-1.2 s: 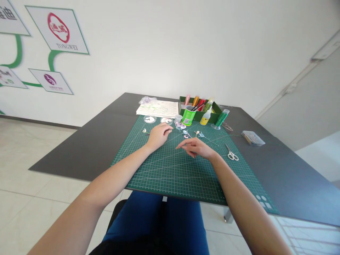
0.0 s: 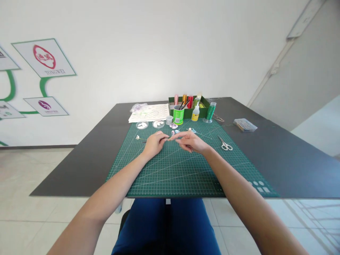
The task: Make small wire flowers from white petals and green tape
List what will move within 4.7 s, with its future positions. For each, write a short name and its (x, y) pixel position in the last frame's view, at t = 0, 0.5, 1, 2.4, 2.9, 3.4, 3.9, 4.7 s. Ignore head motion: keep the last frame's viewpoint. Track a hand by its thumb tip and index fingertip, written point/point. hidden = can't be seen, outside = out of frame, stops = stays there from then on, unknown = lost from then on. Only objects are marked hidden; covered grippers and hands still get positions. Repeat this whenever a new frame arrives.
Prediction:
wire flower with green-wrapped stem: (172, 136) (173, 140) (177, 144) (179, 145) (178, 142) (176, 137) (165, 127) (176, 136)
left hand: (167, 139)/(170, 139) (170, 141)/(172, 143) (173, 145)/(176, 145) (176, 146)/(177, 146) (175, 143)/(177, 138) (173, 139)/(174, 139) (162, 132)/(162, 131) (169, 143)/(170, 141)
right hand: (177, 141)/(169, 141) (178, 141)/(170, 140) (181, 136)/(172, 134) unknown

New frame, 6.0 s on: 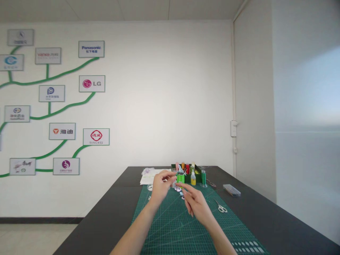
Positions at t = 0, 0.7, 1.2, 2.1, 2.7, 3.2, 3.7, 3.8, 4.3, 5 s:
wire flower with green-wrapped stem: (178, 172) (182, 165) (188, 168) (193, 115) (194, 101) (197, 106) (199, 107) (200, 107) (198, 116) (193, 140)
thin green wrapping thread: hidden hidden (195, 160) (193, 130) (195, 123) hidden hidden hidden (193, 151) hidden
left hand: (177, 177)/(177, 175) (178, 167)/(178, 168) (184, 169)/(185, 170) (187, 118)/(186, 120) (190, 106)/(191, 106) (194, 110)/(194, 111) (194, 111)/(195, 111) (195, 112)/(198, 112) (193, 119)/(196, 119) (191, 142)/(191, 142)
right hand: (182, 188)/(175, 185) (195, 184)/(183, 183) (206, 157)/(190, 157) (197, 131)/(183, 129) (206, 139)/(187, 137) unknown

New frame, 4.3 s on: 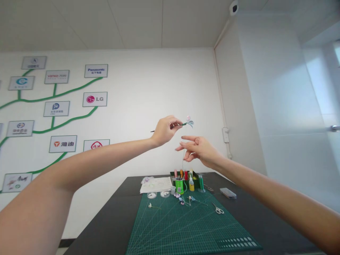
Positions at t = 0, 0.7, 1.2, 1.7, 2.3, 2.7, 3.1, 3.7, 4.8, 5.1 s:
wire flower with green-wrapped stem: (185, 124) (184, 143) (184, 162) (179, 166) (182, 176) (180, 183) (180, 187) (189, 196) stops
thin green wrapping thread: (183, 150) hidden hidden hidden hidden hidden (197, 211) (189, 209) (190, 209) (190, 212)
left hand: (182, 126)/(183, 126) (183, 144)/(183, 145) (182, 162)/(182, 163) (177, 168)/(178, 165) (180, 178)/(181, 178) (178, 184)/(180, 185) (178, 189)/(179, 190) (185, 200)/(188, 198) (184, 198)/(187, 197) (183, 200)/(185, 198)
right hand: (179, 143)/(180, 136) (188, 145)/(181, 143) (182, 147)/(178, 148) (184, 173)/(180, 175) (191, 197)/(186, 198) (197, 207)/(192, 208) (220, 219)/(220, 220) (189, 210)/(185, 199) (195, 214)/(187, 211) (196, 217)/(187, 215)

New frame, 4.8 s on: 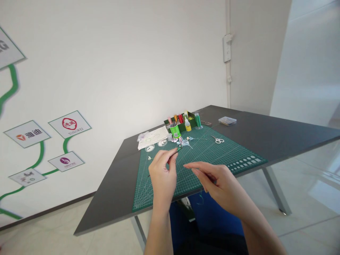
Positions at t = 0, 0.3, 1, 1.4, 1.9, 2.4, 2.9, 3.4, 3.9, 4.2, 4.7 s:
wire flower with green-wrapped stem: (180, 149) (179, 151) (185, 159) (192, 166) (198, 177) (207, 189) (193, 169) (177, 155) (172, 153) (172, 152) (177, 155)
thin green wrapping thread: (186, 164) (186, 171) (193, 185) (194, 179) (199, 168) (206, 168) (193, 169) (183, 169) (183, 176) (184, 181) (185, 185)
left hand: (175, 155)/(179, 151) (176, 156)/(178, 153) (177, 164)/(183, 162) (182, 168)/(189, 167) (187, 174)/(194, 177) (191, 181)/(202, 187) (184, 173)/(190, 172) (171, 163)/(175, 160) (167, 160)/(170, 158) (167, 159)/(170, 158) (171, 161)/(175, 159)
right hand: (193, 170)/(183, 167) (195, 176)/(183, 173) (208, 193)/(190, 190) (210, 185)/(190, 180) (215, 172)/(199, 160) (216, 161)/(202, 153) (195, 169)/(189, 170) (193, 174)/(184, 174) (196, 187)/(187, 188) (203, 206)/(191, 205) (207, 215)/(190, 212)

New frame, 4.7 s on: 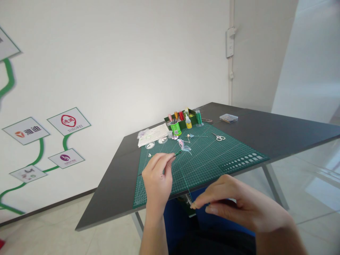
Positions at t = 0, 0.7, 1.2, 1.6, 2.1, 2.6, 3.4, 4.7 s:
wire flower with green-wrapped stem: (178, 152) (179, 149) (185, 152) (188, 156) (189, 155) (183, 150) (177, 144) (175, 138)
thin green wrapping thread: (186, 183) (187, 179) (187, 155) (183, 140) (180, 143) hidden hidden hidden
left hand: (172, 159)/(176, 157) (173, 154)/(177, 152) (178, 156)/(182, 155) (180, 160)/(186, 159) (181, 158)/(185, 158) (177, 154)/(181, 153) (173, 147)/(175, 147) (175, 142)/(175, 139)
right hand: (210, 214)/(192, 210) (213, 203)/(191, 203) (205, 156)/(186, 159) (194, 129)/(178, 130) (181, 131)/(171, 130) (179, 146)/(172, 147) (188, 157)/(182, 159) (190, 135)/(188, 130)

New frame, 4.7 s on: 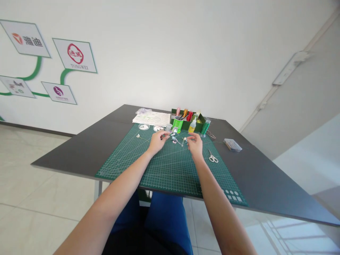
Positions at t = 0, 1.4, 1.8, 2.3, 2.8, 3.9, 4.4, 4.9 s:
right hand: (187, 139)/(189, 133) (176, 142)/(172, 141) stops

